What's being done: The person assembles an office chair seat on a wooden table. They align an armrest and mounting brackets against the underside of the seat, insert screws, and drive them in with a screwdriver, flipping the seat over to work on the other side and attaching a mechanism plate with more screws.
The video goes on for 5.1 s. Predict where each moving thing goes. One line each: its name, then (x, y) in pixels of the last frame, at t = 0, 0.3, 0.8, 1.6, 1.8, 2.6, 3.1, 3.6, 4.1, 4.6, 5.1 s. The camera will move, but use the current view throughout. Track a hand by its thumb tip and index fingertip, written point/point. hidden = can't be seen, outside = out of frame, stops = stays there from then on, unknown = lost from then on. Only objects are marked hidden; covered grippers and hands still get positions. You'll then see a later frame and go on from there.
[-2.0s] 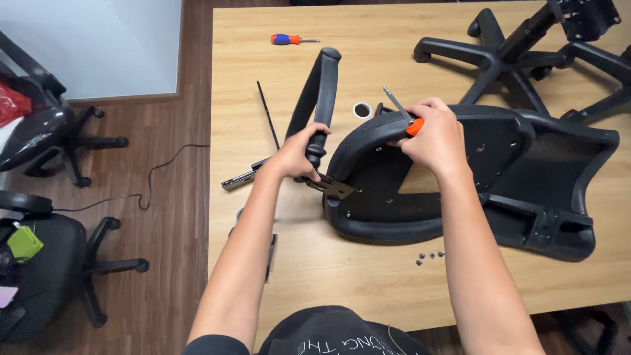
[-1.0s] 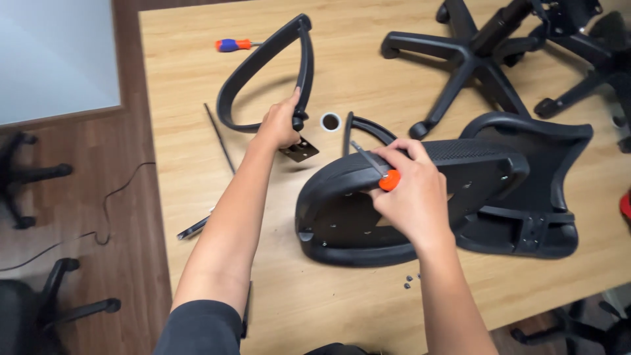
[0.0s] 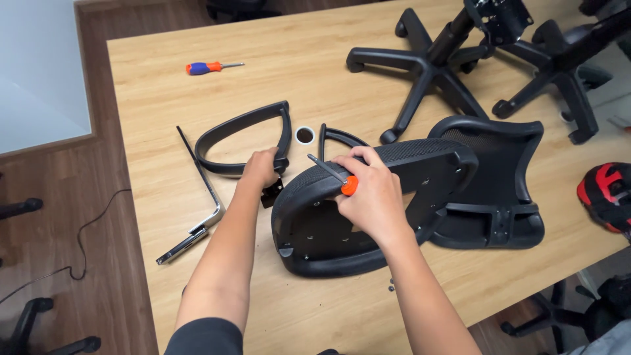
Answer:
black chair seat: (373, 207) (379, 225) (368, 259) (381, 235) (387, 228) (383, 215) (377, 228) (361, 262) (354, 272) (360, 276) (361, 243)
black loop armrest with bracket: (341, 142) (341, 142) (341, 142) (347, 166) (346, 167) (339, 148) (344, 136) stops
orange and blue screwdriver: (349, 185) (355, 196) (441, 208) (393, 168) (386, 183) (368, 174) (413, 138) (418, 196) (396, 279) (443, 272) (423, 262)
left hand: (274, 176)/(278, 152) (306, 217)/(327, 161) (310, 259)/(311, 221) (361, 261)/(361, 211) (374, 253)/(364, 208) (374, 236)/(359, 191) (374, 233)/(348, 193) (322, 249)/(293, 213) (318, 258)/(291, 220) (314, 265)/(290, 232) (308, 241)/(275, 216)
right hand: (338, 192)/(333, 164) (345, 205)/(338, 175) (400, 224)/(408, 185) (381, 180)/(378, 165) (383, 200)/(372, 175) (358, 183)/(351, 172) (394, 141)/(380, 136) (394, 202)/(395, 179) (382, 290)/(370, 255) (426, 270)/(425, 239) (413, 262)/(414, 254)

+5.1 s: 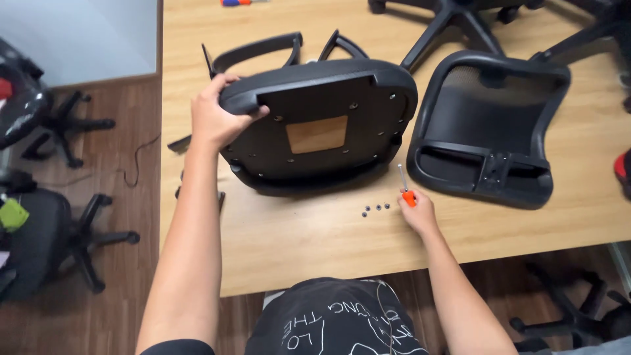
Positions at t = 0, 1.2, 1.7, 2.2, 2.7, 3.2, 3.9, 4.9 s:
black chair seat: (317, 128) (317, 118) (318, 118) (316, 118) (316, 122) (316, 123) (313, 128) (305, 120)
bunch of small dark screws: (376, 209) (366, 208) (371, 209) (373, 209) (367, 210) (364, 210) (358, 210) (282, 208)
left hand: (265, 112)/(239, 84) (264, 100)/(239, 82) (266, 102)/(239, 81) (263, 100)/(235, 79) (265, 105)/(237, 82) (265, 108)/(236, 85) (265, 119)/(235, 91) (234, 140)/(232, 85)
right hand: (398, 196)/(403, 191) (360, 216)/(361, 204) (364, 218)/(372, 201) (387, 209)/(384, 198) (376, 213)/(366, 201) (358, 213)/(358, 208) (352, 218)/(352, 209) (269, 212)/(270, 207)

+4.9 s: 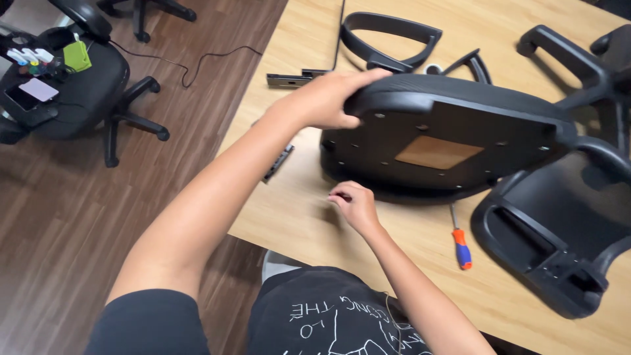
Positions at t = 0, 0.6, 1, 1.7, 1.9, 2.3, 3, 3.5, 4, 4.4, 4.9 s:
black chair seat: (442, 140) (427, 114) (423, 112) (446, 124) (456, 130) (434, 124) (392, 166) (388, 175) (394, 179) (399, 184) (402, 178)
orange and blue screwdriver: (459, 238) (459, 238) (459, 238) (459, 238) (459, 238) (459, 238) (459, 238) (459, 238) (475, 241) (483, 239) (494, 141)
small silver screw: hidden hidden hidden hidden hidden (358, 97) (333, 105) (341, 111) (346, 115) hidden hidden
left hand: (355, 121)/(387, 68) (367, 120)/(401, 61) (368, 118)/(399, 58) (370, 120)/(401, 69) (369, 117)/(393, 70) (348, 121)/(352, 76) (321, 128)/(324, 117) (323, 132)/(327, 128) (327, 127)/(325, 111) (353, 131)/(351, 113) (365, 129)/(359, 112)
right hand: (331, 197)/(334, 193) (280, 145)/(288, 141) (268, 141)/(276, 138) (338, 155)/(342, 154) (485, 158)/(492, 163) (519, 140)/(535, 135) (476, 167)/(472, 175) (470, 203)/(468, 196) (464, 241)/(467, 232) (471, 245)/(479, 247) (483, 148)/(496, 145)

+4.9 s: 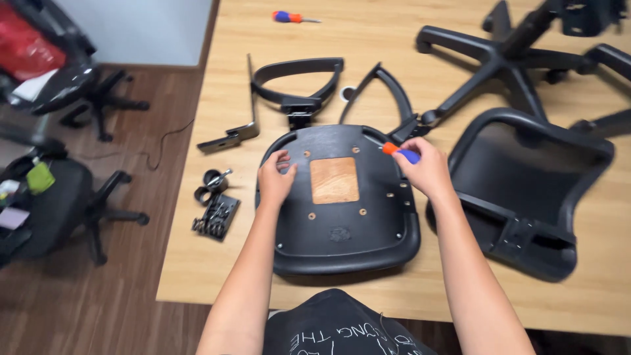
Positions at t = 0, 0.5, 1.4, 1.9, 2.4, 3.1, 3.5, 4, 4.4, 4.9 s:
orange and blue screwdriver: (391, 149) (295, 130) (278, 126) (273, 123) stops
left hand: (296, 166)/(286, 152) (286, 166)/(280, 146) (289, 146)/(287, 123) (286, 140)/(283, 126) (287, 142)/(285, 125) (289, 135)/(282, 122) (286, 136)/(284, 117) (282, 135)/(281, 117) (285, 136)/(281, 111) (282, 128)/(276, 121)
right hand: (394, 155)/(406, 148) (299, 126)/(309, 112) (274, 136)/(280, 116) (271, 131)/(277, 116) (275, 136)/(267, 119) (267, 135)/(274, 117) (277, 132)/(266, 120) (276, 134)/(264, 125) (273, 131)/(274, 119) (270, 131)/(275, 119)

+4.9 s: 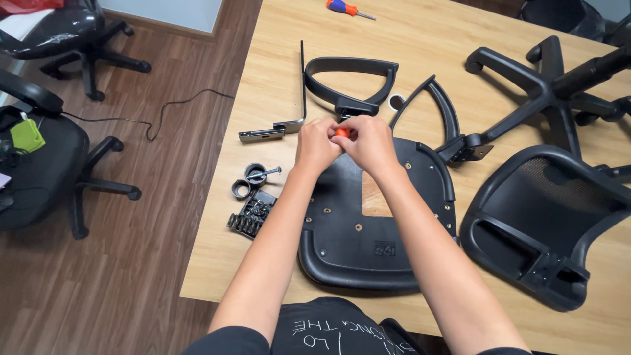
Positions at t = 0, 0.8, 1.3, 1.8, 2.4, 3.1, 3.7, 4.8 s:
orange and blue screwdriver: (341, 133) (339, 139) (340, 134) (339, 133) (343, 133) (347, 140) (342, 139) (340, 150)
left hand: (343, 135)/(338, 127) (344, 147)/(348, 128) (344, 145)/(348, 125) (339, 139)/(338, 123) (342, 136)/(339, 125) (348, 149)/(352, 126) (348, 147)/(348, 126) (327, 169)/(336, 155)
right hand: (337, 139)/(344, 128) (343, 141)/(337, 131) (340, 134)/(341, 124) (335, 139)/(341, 125) (338, 139)/(339, 124) (345, 144)/(339, 132) (348, 146)/(335, 132) (347, 149)/(341, 133)

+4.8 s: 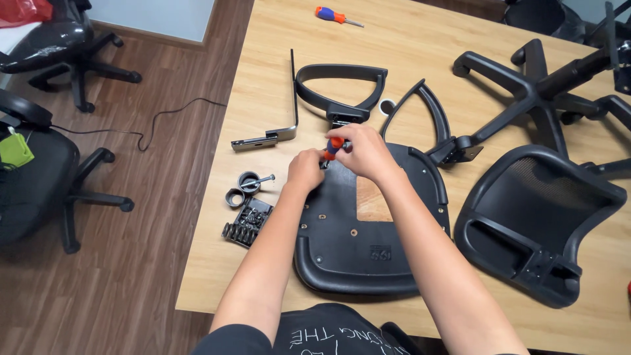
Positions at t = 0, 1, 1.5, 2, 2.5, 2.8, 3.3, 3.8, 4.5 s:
orange and blue screwdriver: (330, 152) (299, 159) (263, 190) (322, 160) (445, 152) (464, 148) stops
small silver screw: (323, 166) (285, 175) hidden hidden hidden hidden hidden hidden hidden
left hand: (319, 171)/(328, 157) (290, 176)/(289, 171) (257, 203)/(257, 199) (284, 168)/(281, 166) (437, 159)/(443, 133) (456, 156)/(464, 140) (451, 152)/(461, 140) (451, 153)/(460, 140) (449, 156)/(470, 141)
right hand: (337, 151)/(330, 135) (306, 155)/(301, 127) (267, 189)/(262, 163) (328, 158)/(335, 136) (451, 147)/(464, 137) (461, 149)/(472, 140) (460, 147)/(470, 139) (460, 148)/(470, 140) (456, 146)/(474, 148)

